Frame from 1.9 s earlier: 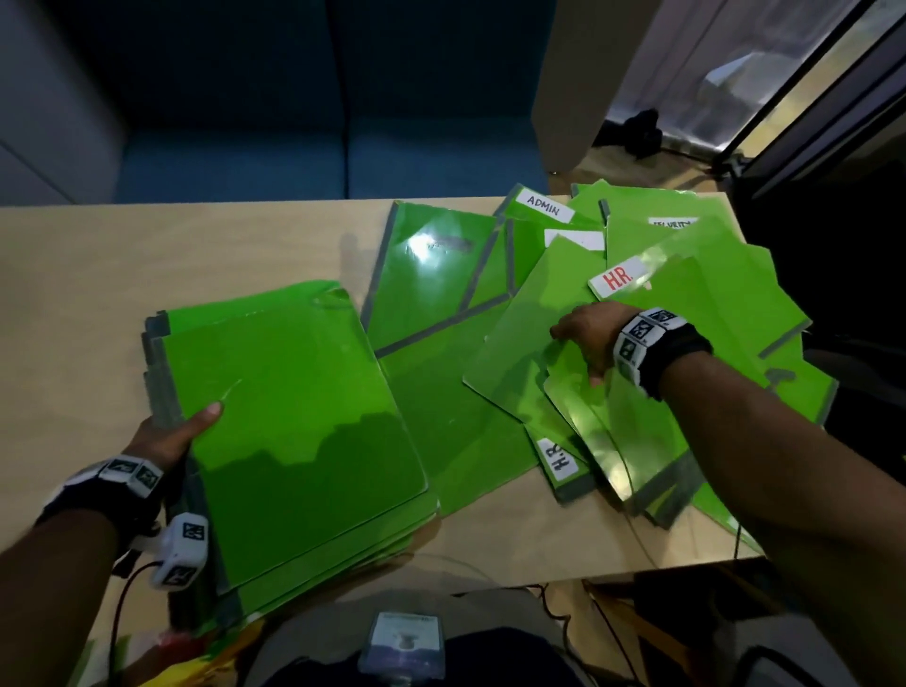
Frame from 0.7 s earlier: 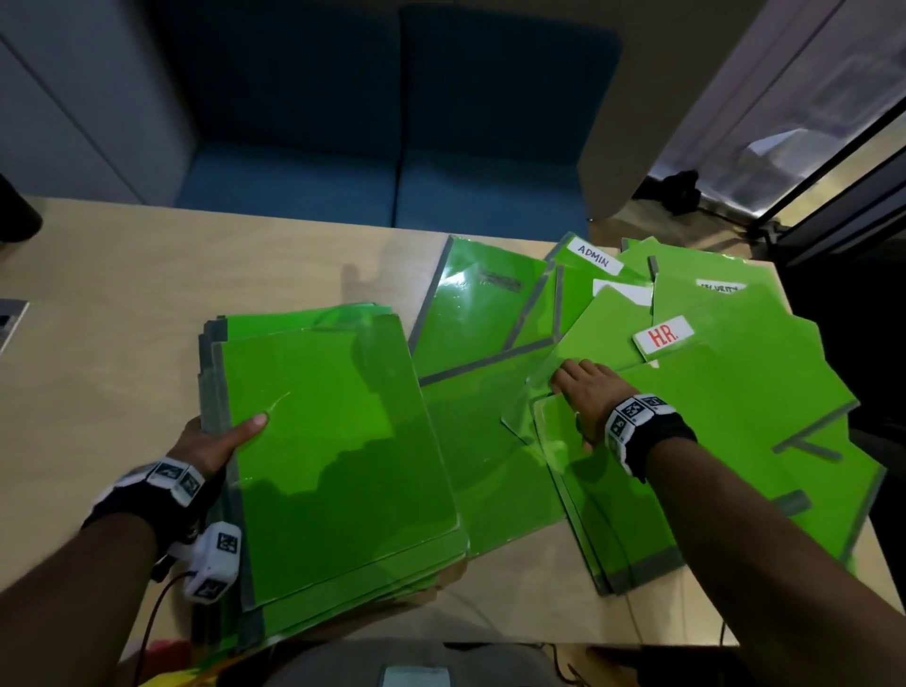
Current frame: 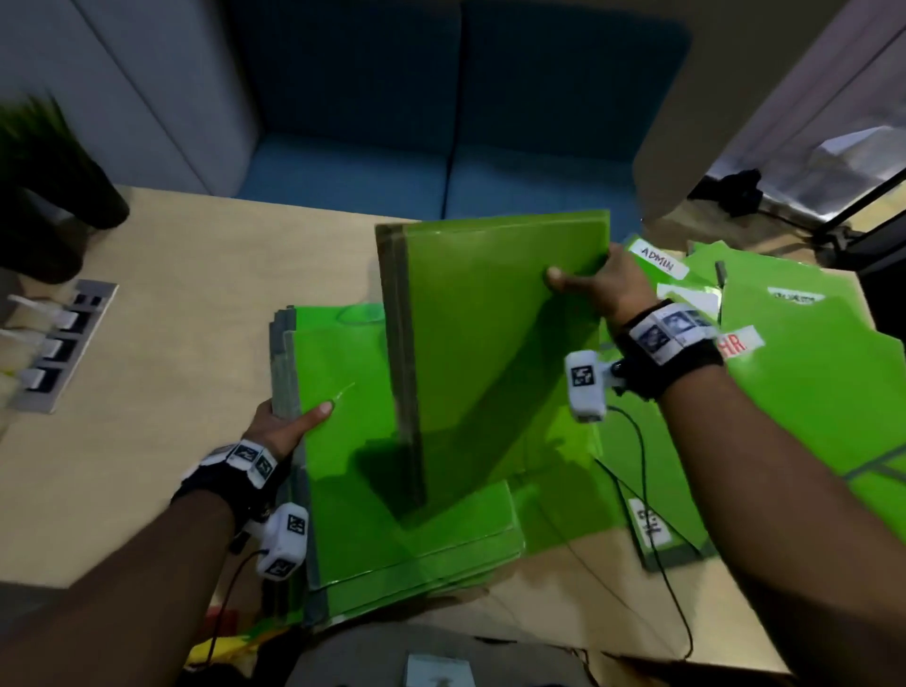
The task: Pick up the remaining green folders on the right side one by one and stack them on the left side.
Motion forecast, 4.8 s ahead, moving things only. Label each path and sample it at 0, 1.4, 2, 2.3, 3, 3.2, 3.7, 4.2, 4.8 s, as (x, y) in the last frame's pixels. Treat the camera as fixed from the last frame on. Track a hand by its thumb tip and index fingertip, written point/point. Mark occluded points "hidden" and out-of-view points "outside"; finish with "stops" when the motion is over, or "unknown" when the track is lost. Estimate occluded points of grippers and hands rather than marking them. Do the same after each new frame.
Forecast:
thick stack of green folders: (389, 475) (395, 448) (395, 449) (363, 447) (323, 452) (325, 452) (327, 451) (327, 455) (336, 494)
bunch of plain green folders: (495, 354) (401, 419) (399, 419) (368, 420) (328, 422) (329, 422) (332, 421) (334, 423) (339, 494)
plain green folder: (612, 390) (640, 422) (595, 418) (561, 449) (551, 467) (536, 476) (548, 451) (436, 242) (297, 318)
plain green folder: (552, 503) (552, 503) (552, 503) (500, 409) (481, 394) (479, 394) (467, 430) (431, 389) (343, 289)
left hand: (327, 399)/(292, 407) (336, 414)/(315, 401) (342, 417)/(312, 401) (298, 414)/(274, 410) (249, 429)/(233, 421) (250, 429)/(232, 420) (253, 426)/(235, 420) (251, 427)/(227, 418) (237, 442)/(228, 424)
right hand: (537, 276)/(561, 274) (609, 429)/(578, 371) (573, 376)/(597, 323) (579, 405)/(638, 368) (597, 422)/(638, 384) (582, 396)/(628, 362) (576, 343)/(596, 316) (450, 166)/(433, 140) (287, 215)/(279, 181)

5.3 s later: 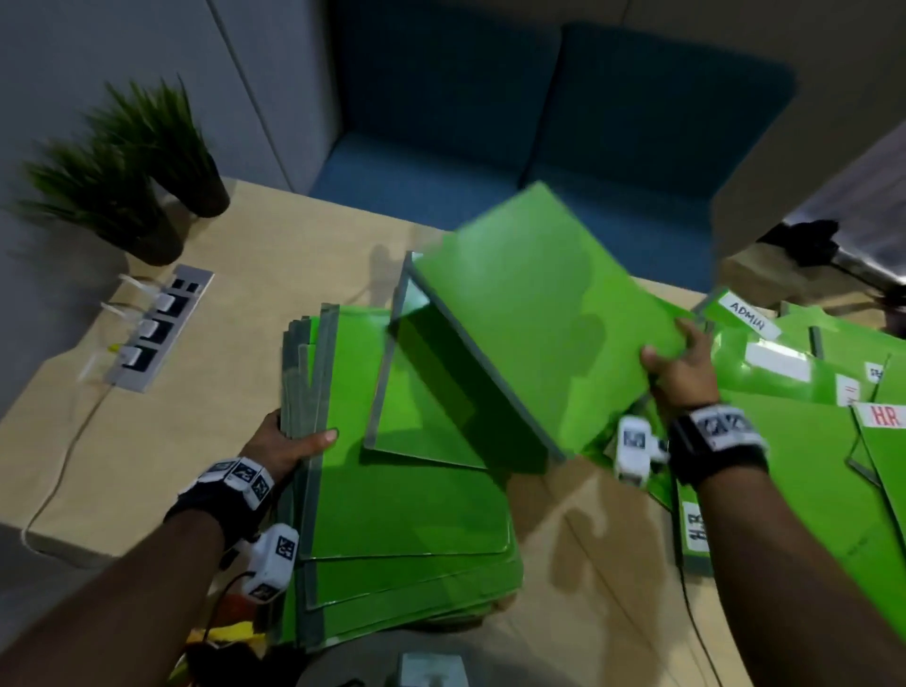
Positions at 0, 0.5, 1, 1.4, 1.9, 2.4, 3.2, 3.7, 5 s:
thick stack of green folders: (401, 489) (398, 493) (400, 492) (397, 511) (400, 477) (418, 483) (420, 486) (400, 471) (386, 476)
bunch of plain green folders: (396, 482) (387, 492) (365, 471) (354, 461) hidden hidden hidden hidden hidden
plain green folder: (545, 319) (463, 394) (483, 378) (467, 385) (406, 464) (427, 469) (428, 493) (399, 477) (391, 485)
plain green folder: (432, 390) (432, 390) (432, 390) (449, 409) hidden hidden hidden hidden hidden
green folder with black H.R label: (786, 467) (786, 467) (786, 467) (786, 467) (786, 467) (786, 467) (786, 467) (806, 498) hidden
green folder with red HR label: (889, 453) (889, 453) (889, 453) (889, 453) (889, 453) (889, 453) (889, 453) (889, 453) (771, 497)
left hand: (337, 431)/(307, 412) (338, 433)/(320, 409) (337, 433)/(312, 410) (333, 424)/(303, 409) (352, 417)/(333, 407) (353, 428)/(319, 408) (363, 427)/(317, 406) (349, 422)/(319, 411) (333, 436)/(304, 429)
right hand: (639, 352)/(669, 324) (570, 401)/(594, 357) (549, 401)/(549, 395) (540, 389)/(550, 355) (504, 436)/(506, 413) (415, 352)/(428, 306) (456, 357)/(453, 331) (695, 474)/(722, 450) (724, 464)/(732, 413)

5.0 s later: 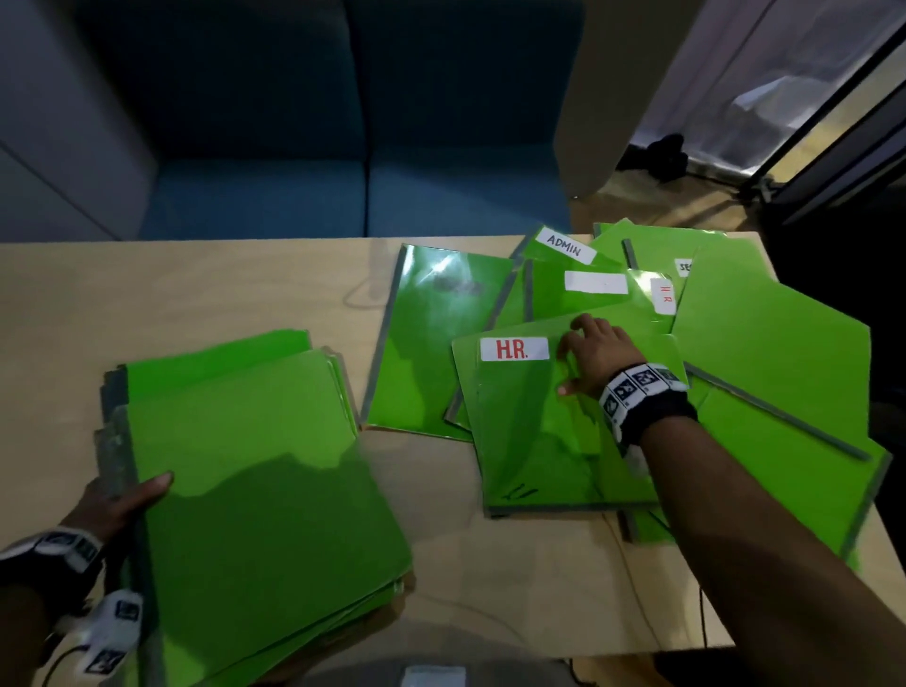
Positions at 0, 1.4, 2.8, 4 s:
green folder with red HR label: (566, 418) (211, 483) (227, 489) hidden
green folder with scribbled mark: (432, 337) (432, 337) (364, 300) hidden
plain green folder: (503, 319) (503, 319) (397, 394) (246, 494)
left hand: (164, 491)/(146, 491) (154, 479)/(147, 475) (130, 503)/(104, 501) (118, 479)/(109, 484)
right hand: (559, 394)/(560, 343) (319, 421)/(338, 379) (429, 375)/(482, 345) (313, 429)/(337, 408)

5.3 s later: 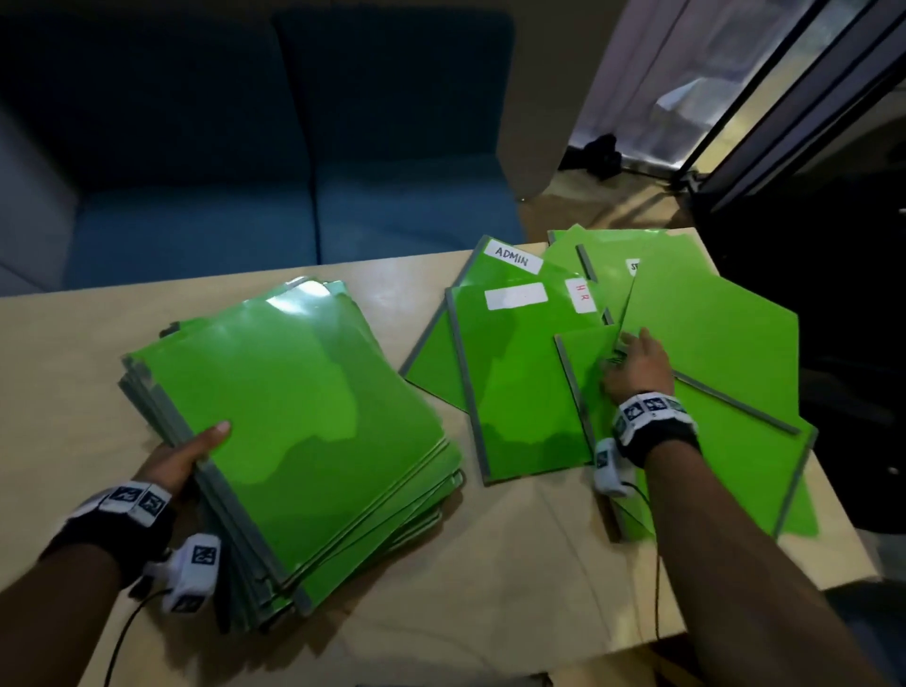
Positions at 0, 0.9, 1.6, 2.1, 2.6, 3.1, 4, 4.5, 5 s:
plain green folder: (290, 418) (291, 419) (290, 423) (291, 431) (290, 435) (263, 434) hidden hidden hidden
plain green folder: (715, 340) (627, 386) (570, 492) (572, 527) (594, 514) (410, 319) (296, 424) stops
green folder with black H.R label: (729, 453) (553, 520) (568, 601) (600, 633) (604, 611) (277, 245) hidden hidden hidden
bunch of plain green folders: hidden (734, 412) (734, 412) (734, 412) (734, 412) (734, 412) (687, 416) (608, 433) (572, 469)
right hand: (609, 366)/(625, 340) (624, 400)/(682, 357) (569, 469)/(513, 396) (560, 489)/(487, 428) (559, 431)/(530, 396) (475, 282)/(487, 266) (581, 365)/(621, 348) (557, 412)/(566, 390) (604, 456)/(642, 388)

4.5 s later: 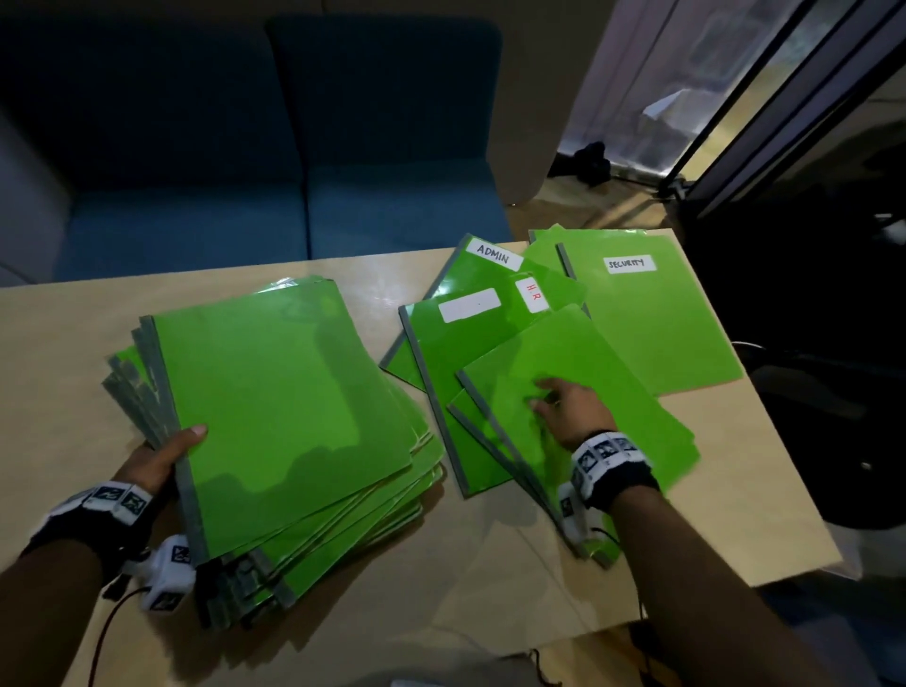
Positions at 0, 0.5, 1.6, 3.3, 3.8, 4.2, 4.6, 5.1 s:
thick stack of green folders: (276, 442) (277, 441) (292, 445) (303, 455) stops
bunch of plain green folders: (578, 418) (547, 457) (269, 416) (299, 445) (295, 445) (211, 480) hidden hidden
green folder with blank and HR labels: (474, 340) (474, 340) (474, 340) hidden (471, 238) (278, 395) (290, 430) (299, 430)
green folder bunch labeled SECURITY: (651, 312) (651, 312) (651, 312) (651, 312) (651, 312) (651, 312) (651, 312) (571, 336)
left hand: (204, 424)/(192, 441) (208, 422)/(195, 439) (210, 429)/(191, 433) (208, 417)/(198, 421) (207, 413)/(197, 416) (211, 408)/(199, 412) (212, 420)/(193, 423) (204, 421)/(191, 419)
right hand: (533, 403)/(543, 382) (580, 445)/(618, 381) (355, 371)/(383, 325) unknown

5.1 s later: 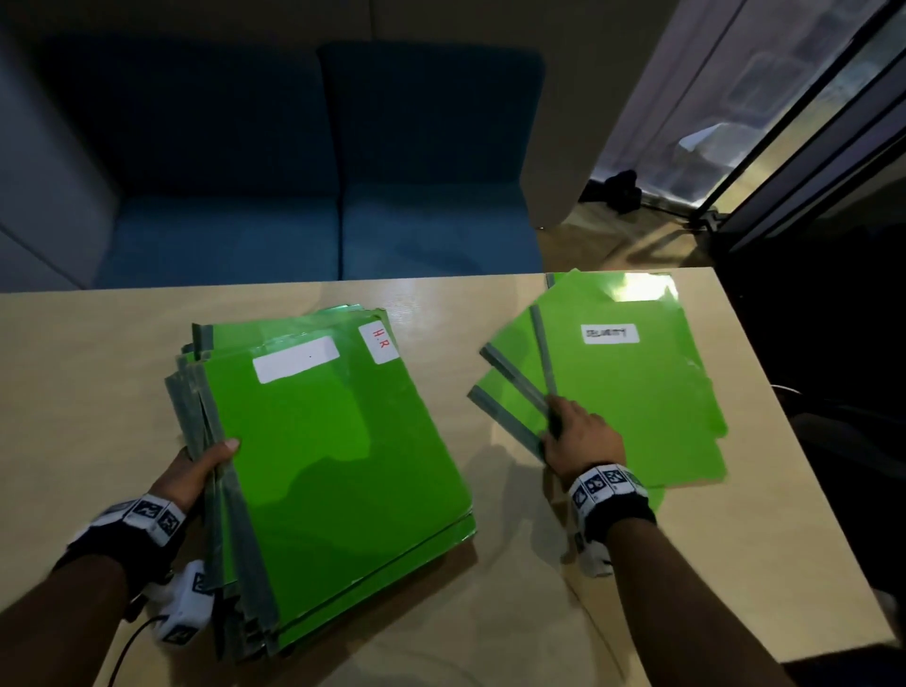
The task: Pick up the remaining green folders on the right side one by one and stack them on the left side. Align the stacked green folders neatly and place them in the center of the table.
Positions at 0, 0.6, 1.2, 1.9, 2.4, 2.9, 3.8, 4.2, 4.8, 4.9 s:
thick stack of green folders: (326, 475) (330, 476) (332, 475) (341, 472) (338, 470) (342, 477) (346, 473) (352, 469) (341, 467) (329, 469)
green folder with blank and HR labels: (337, 465) (337, 464) (337, 465) (347, 463) (250, 479) hidden hidden hidden hidden hidden
green folder bunch labeled SECURITY: (626, 390) (579, 421) (564, 390) (579, 372) (344, 445) (357, 465) (362, 466) (355, 462) (292, 480) (248, 492)
bunch of glossy green folders: (651, 290) (651, 290) (651, 290) (651, 290) (651, 290) (612, 368) (555, 435) (563, 447) (500, 319) (393, 385)
right hand: (544, 430)/(550, 398) (594, 428)/(654, 387) (593, 363)/(636, 329) (619, 338)/(629, 312) (416, 396)/(441, 363) (535, 398)/(571, 370) (593, 411)/(623, 348) (586, 433)/(618, 389) (560, 307)/(563, 299) (474, 374)/(486, 353)

